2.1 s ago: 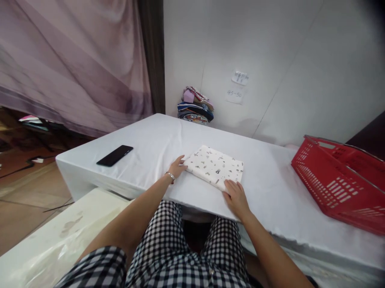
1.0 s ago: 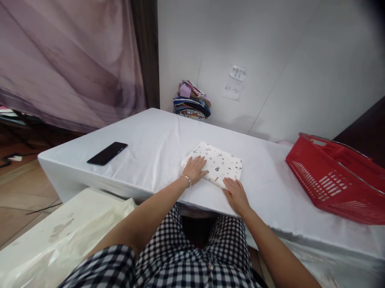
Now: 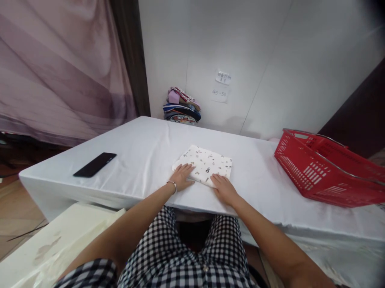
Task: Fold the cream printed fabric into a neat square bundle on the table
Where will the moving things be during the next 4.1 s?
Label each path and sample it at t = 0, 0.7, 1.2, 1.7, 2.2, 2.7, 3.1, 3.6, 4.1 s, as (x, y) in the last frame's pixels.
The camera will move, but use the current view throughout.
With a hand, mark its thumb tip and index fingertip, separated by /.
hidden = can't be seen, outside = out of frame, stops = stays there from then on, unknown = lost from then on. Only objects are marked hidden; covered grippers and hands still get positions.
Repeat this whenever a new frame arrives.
cream printed fabric: (204, 165) (203, 160) (219, 162) (227, 154) (201, 183) (205, 158) (204, 163) stops
left hand: (193, 180)/(195, 167) (202, 179)/(207, 166) (216, 159)/(214, 155) (229, 134)/(227, 136) (193, 167)/(192, 170) (192, 148)/(188, 153) (191, 167)/(185, 164) (188, 173)/(185, 167) (184, 179)/(188, 172)
right hand: (215, 188)/(209, 177) (226, 176)/(217, 171) (242, 163)/(250, 147) (253, 176)/(235, 168) (224, 182)/(221, 175) (225, 159)/(231, 156) (222, 175)/(227, 168) (224, 181)/(226, 177) (224, 186)/(222, 179)

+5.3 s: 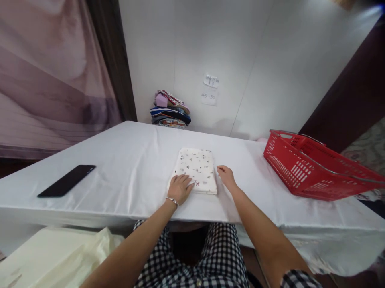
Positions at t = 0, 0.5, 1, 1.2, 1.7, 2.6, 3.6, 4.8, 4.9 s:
cream printed fabric: (196, 170) (196, 170) (196, 170) (196, 170) (196, 170) (196, 170) (196, 170) (189, 172) (187, 171)
left hand: (192, 184)/(193, 181) (189, 182)/(191, 182) (189, 183)/(191, 182) (188, 183)/(191, 182) (188, 183)/(191, 182) (187, 182)/(189, 184) (180, 192)/(184, 180) (165, 173)/(158, 168) (163, 168)/(158, 163)
right hand: (217, 169)/(215, 169) (210, 161)/(211, 163) (210, 158)/(212, 160) (211, 157)/(212, 160) (194, 157)/(197, 149) (196, 168)/(198, 164) (206, 194)/(199, 185) (189, 201)/(183, 190) (183, 198)/(177, 190)

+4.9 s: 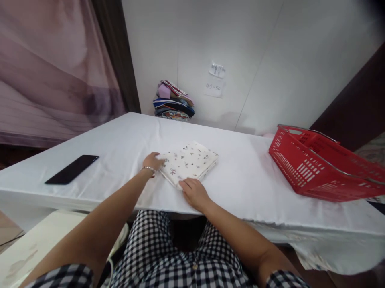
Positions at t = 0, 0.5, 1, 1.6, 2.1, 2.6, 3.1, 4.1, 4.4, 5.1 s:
left hand: (163, 161)/(159, 155) (180, 178)/(178, 168) (165, 182)/(170, 172) (173, 178)/(175, 174) (172, 175)/(174, 176) (178, 173)/(177, 173) (182, 172)/(180, 164) (176, 161)/(170, 155) (175, 162)/(170, 156) unknown
right hand: (182, 191)/(176, 183) (213, 156)/(214, 153) (213, 175)/(214, 171) (205, 178)/(202, 176) (206, 178)/(203, 177) (205, 179)/(202, 177) (192, 165)/(189, 159) (186, 156)/(191, 149) (177, 159)/(180, 152) (179, 159)/(181, 153)

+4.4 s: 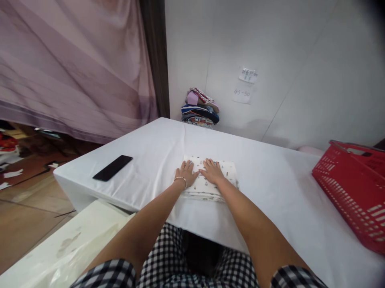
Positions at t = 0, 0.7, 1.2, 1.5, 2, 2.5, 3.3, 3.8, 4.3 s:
right hand: (200, 169)/(203, 162) (202, 170)/(204, 162) (219, 169)/(225, 162) (219, 169)/(225, 162) (209, 180)/(212, 171) (209, 179)/(212, 170) (215, 197)/(211, 192) (218, 196)/(214, 192) (217, 199)/(214, 193)

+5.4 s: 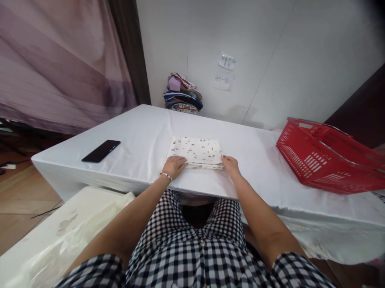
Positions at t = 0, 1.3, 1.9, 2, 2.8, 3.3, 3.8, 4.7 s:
left hand: (187, 163)/(188, 161) (186, 164)/(187, 162) (186, 164)/(187, 161) (186, 164)/(187, 161) (185, 169)/(189, 162) (183, 170)/(184, 165) (174, 161)/(173, 158) (177, 163)/(173, 163)
right hand: (222, 158)/(221, 163) (219, 163)/(222, 168) (215, 168)/(212, 163) (215, 168)/(212, 163) (222, 167)/(215, 162) (223, 167)/(216, 160) (200, 173)/(195, 164) (202, 161)/(200, 155)

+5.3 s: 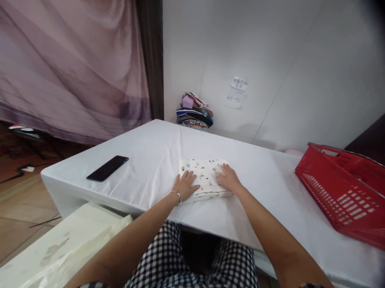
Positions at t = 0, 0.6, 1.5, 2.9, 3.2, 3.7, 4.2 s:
left hand: (199, 186)/(197, 177) (203, 174)/(197, 167) unknown
right hand: (218, 175)/(219, 168) (221, 173)/(226, 166) (215, 168)/(219, 162) (208, 169)/(209, 162) (208, 170)/(210, 163) (208, 170)/(210, 164) (228, 185)/(229, 179)

